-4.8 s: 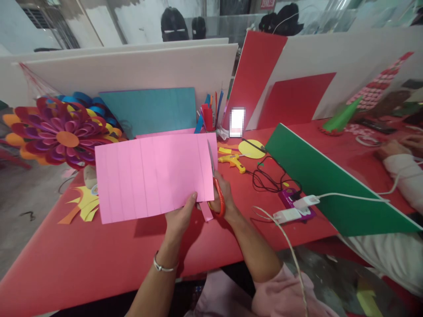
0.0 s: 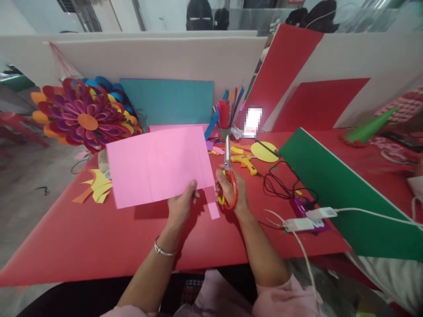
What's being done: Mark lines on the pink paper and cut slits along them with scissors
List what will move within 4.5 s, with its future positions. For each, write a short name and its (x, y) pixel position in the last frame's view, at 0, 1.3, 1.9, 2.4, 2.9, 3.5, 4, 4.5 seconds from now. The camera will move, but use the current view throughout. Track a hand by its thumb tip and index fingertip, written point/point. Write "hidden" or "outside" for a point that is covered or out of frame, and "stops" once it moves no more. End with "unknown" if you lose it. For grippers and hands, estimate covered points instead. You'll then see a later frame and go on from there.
pink paper sheet with ruled lines: (162, 165) (160, 162) (125, 171) (127, 133) (132, 130) (138, 126) stops
scissors with red and yellow handles: (228, 173) (226, 173) (216, 177) (218, 177) stops
left hand: (196, 181)/(195, 195) (198, 182)/(198, 194) (176, 170)/(178, 176) (193, 148)/(190, 146) unknown
right hand: (216, 171)/(218, 168) (212, 176)/(216, 169) (208, 180)/(207, 170) (211, 180)/(208, 169) (210, 181)/(207, 171) (213, 181)/(211, 166) stops

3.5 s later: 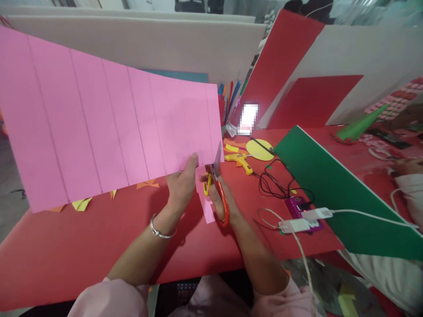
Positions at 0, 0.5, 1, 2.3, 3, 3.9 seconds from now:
left hand: (196, 153)/(191, 153) (196, 154)/(188, 148) (197, 154)/(193, 157) (195, 155)/(194, 158) (196, 155)/(194, 162) (195, 156)/(194, 164)

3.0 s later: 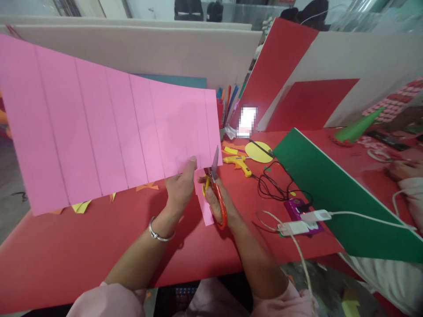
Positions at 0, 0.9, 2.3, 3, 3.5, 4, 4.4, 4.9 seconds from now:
right hand: (203, 188)/(202, 170) (203, 184)/(199, 175) (207, 185)/(201, 175) (208, 185)/(202, 178) stops

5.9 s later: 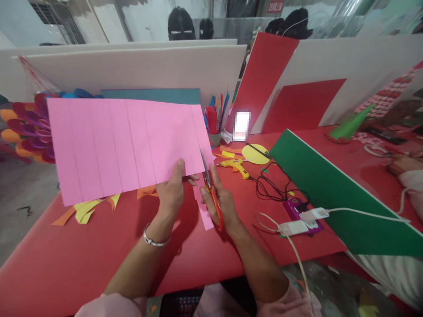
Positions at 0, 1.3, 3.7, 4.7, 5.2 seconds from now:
pink paper sheet with ruled lines: (132, 146) (126, 174) (113, 181) (112, 184) (115, 184)
left hand: (185, 159)/(188, 168) (179, 181)/(182, 188) (182, 190)/(191, 199) stops

